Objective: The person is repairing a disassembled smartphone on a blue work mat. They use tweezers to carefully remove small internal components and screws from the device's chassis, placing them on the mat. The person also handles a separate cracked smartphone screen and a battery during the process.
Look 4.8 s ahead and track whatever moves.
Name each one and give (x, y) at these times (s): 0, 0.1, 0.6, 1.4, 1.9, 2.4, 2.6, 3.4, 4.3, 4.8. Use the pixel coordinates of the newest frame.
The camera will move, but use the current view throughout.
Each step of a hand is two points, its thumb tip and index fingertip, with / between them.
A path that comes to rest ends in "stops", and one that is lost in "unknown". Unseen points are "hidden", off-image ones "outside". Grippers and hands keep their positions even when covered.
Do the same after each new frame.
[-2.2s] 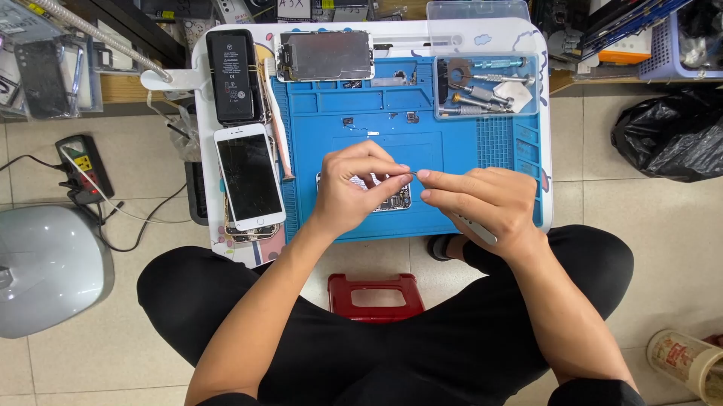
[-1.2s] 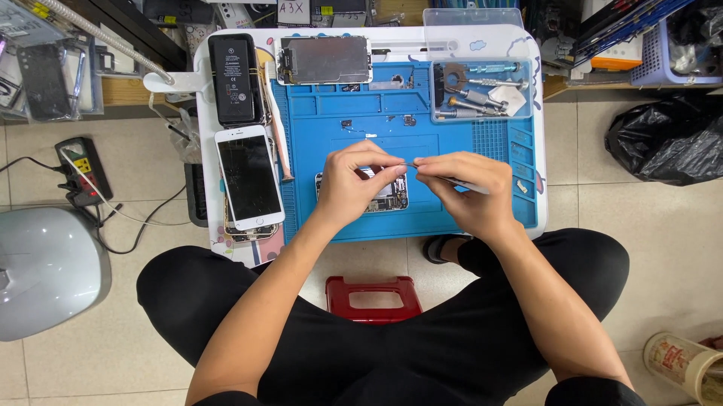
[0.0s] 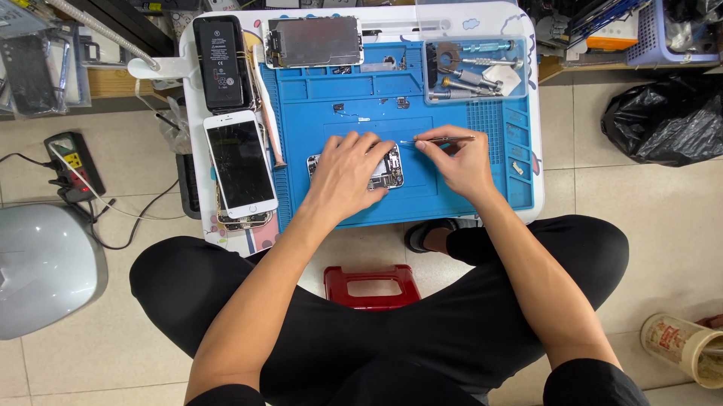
curved metal tweezers: (442, 140) (439, 138) (432, 138) (427, 137) stops

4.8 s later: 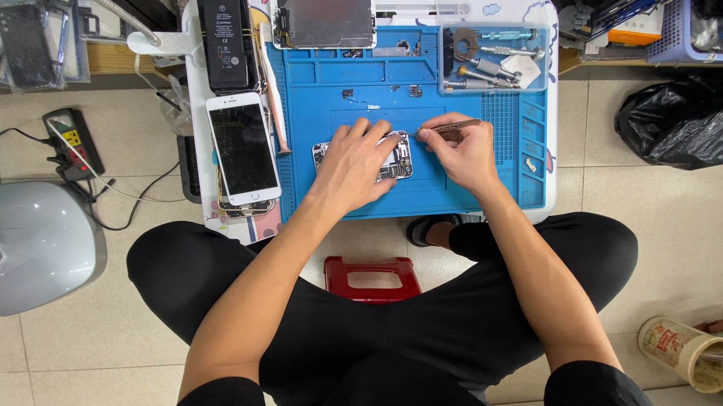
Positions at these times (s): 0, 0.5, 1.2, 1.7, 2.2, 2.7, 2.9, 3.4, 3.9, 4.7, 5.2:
curved metal tweezers: (448, 127) (465, 117) (486, 152) (493, 125) stops
gray precision screwdriver: (488, 68) (488, 68) (488, 68) (491, 66) (493, 57) (456, 132) (453, 120) (443, 119) (441, 120) (437, 122) (434, 124)
right hand: (425, 132)/(424, 125) (437, 118)/(441, 112) (486, 144)/(475, 140) (501, 76)/(501, 65) (499, 67)/(506, 51) (445, 137)/(445, 130) (440, 130)/(442, 123) (425, 126)/(430, 121) (423, 127)/(428, 121) (422, 129)/(425, 122) (419, 127)/(422, 122)

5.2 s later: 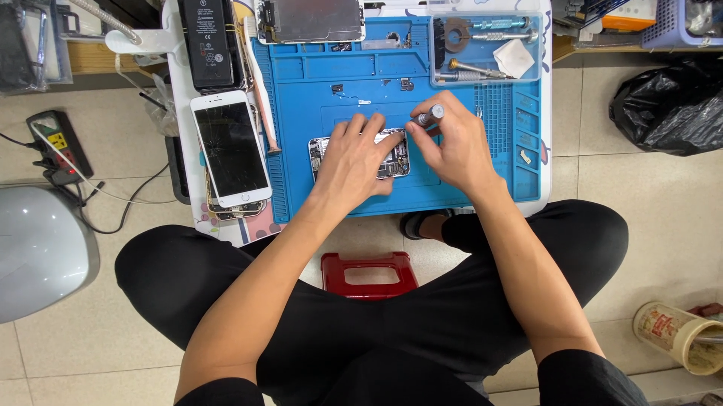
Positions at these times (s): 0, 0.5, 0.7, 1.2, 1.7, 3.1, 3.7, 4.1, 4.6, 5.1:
gray precision screwdriver: (426, 117) (422, 113) (414, 109) (410, 109) (415, 109) (458, 103) (503, 66) (494, 60) (487, 59) (485, 58)
left hand: (386, 183)/(395, 141) (387, 182)/(396, 142) (386, 182)/(396, 141) (387, 180)/(397, 140) (389, 182)/(397, 134) (391, 180)/(396, 131) (392, 180)/(399, 133) (391, 180)/(397, 132) (392, 180)/(397, 135) (385, 177)/(391, 121)
right hand: (411, 121)/(414, 116) (408, 110)/(410, 99) (410, 107)/(403, 104) (402, 110)/(400, 100) (413, 104)/(406, 93) (474, 86)/(465, 76) (518, 69)/(508, 61) (510, 66)/(501, 56) (508, 67)/(498, 62) (424, 134)/(424, 142)

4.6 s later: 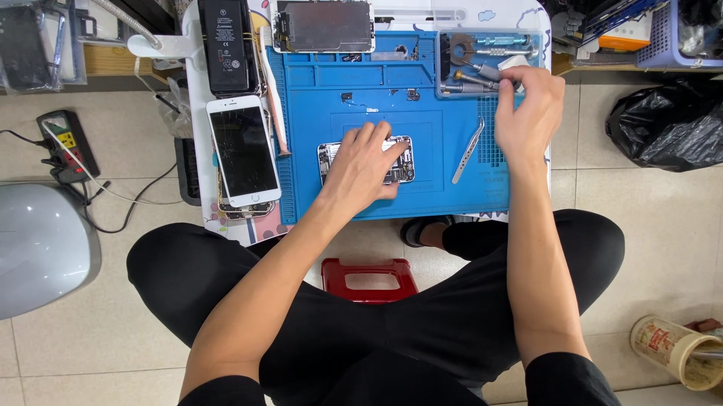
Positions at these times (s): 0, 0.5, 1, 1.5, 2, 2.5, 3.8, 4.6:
open smartphone chassis: (366, 162) (365, 164) (382, 153) (385, 152) (409, 174) (409, 177) (401, 177) (400, 175)
left hand: (396, 186)/(403, 143) (390, 183)/(398, 129) (415, 168)/(391, 122) (423, 166)/(387, 113) (422, 172)/(393, 115) (412, 163)/(394, 117) (404, 168)/(400, 139) (392, 172)/(387, 139)
right hand: (510, 81)/(500, 76) (429, 142)/(429, 150) (417, 143)/(404, 139) (422, 138)/(409, 135) (433, 126)/(423, 117) (420, 136)/(415, 120) (414, 143)/(415, 127) (407, 140)/(415, 128)

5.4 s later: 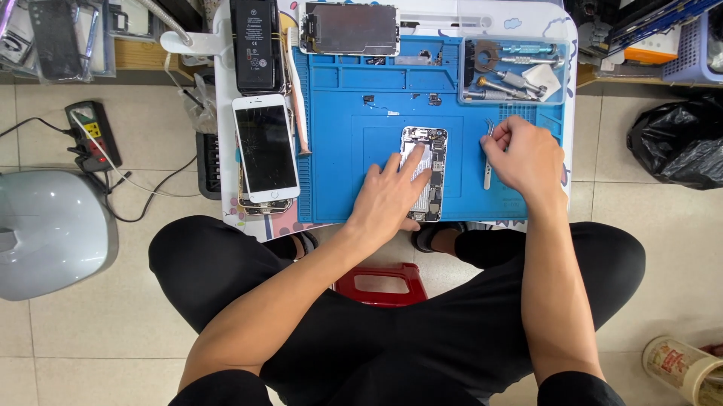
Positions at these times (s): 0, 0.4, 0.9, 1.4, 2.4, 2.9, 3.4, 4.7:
curved metal tweezers: (488, 158) (459, 123) (405, 97) (400, 98) (396, 100) (397, 102) (398, 100) (486, 133)
small black metal bracket: (368, 99) (368, 99) (368, 99) (368, 99) (368, 99) (368, 99) (367, 99) (460, 125)
left hand: (410, 230)/(425, 174) (431, 226)/(423, 163) (426, 209)/(415, 156) (425, 209)/(415, 155) (425, 209)/(415, 155) (424, 209)/(414, 156) (425, 209)/(414, 156) (430, 204)/(412, 147)
right hand: (488, 142)/(495, 146) (446, 116)/(444, 103) (400, 99)/(393, 91) (397, 100)/(389, 93) (394, 103)/(386, 97) (395, 103)/(388, 97) (396, 102)/(389, 96) (479, 134)/(473, 127)

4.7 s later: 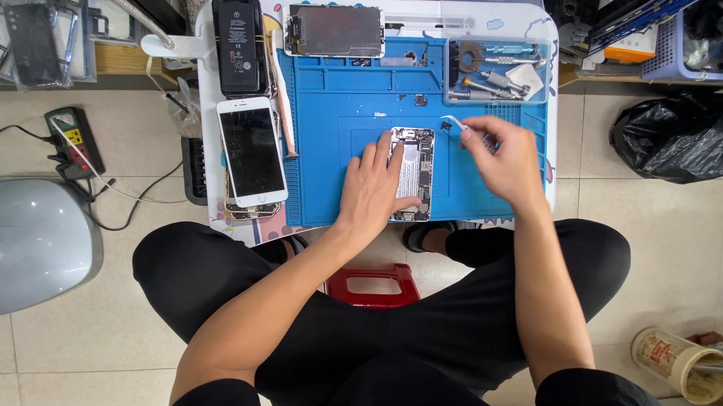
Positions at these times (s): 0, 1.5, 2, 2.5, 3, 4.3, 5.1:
curved metal tweezers: (471, 132) (425, 151) (427, 151) (427, 151) (427, 151) (475, 129) (478, 130)
right hand: (465, 133)/(459, 126) (421, 151)/(421, 148) (421, 153)/(422, 149) (421, 153)/(421, 149) (424, 152)/(423, 150) (458, 130)/(459, 123) (462, 132)/(459, 128)

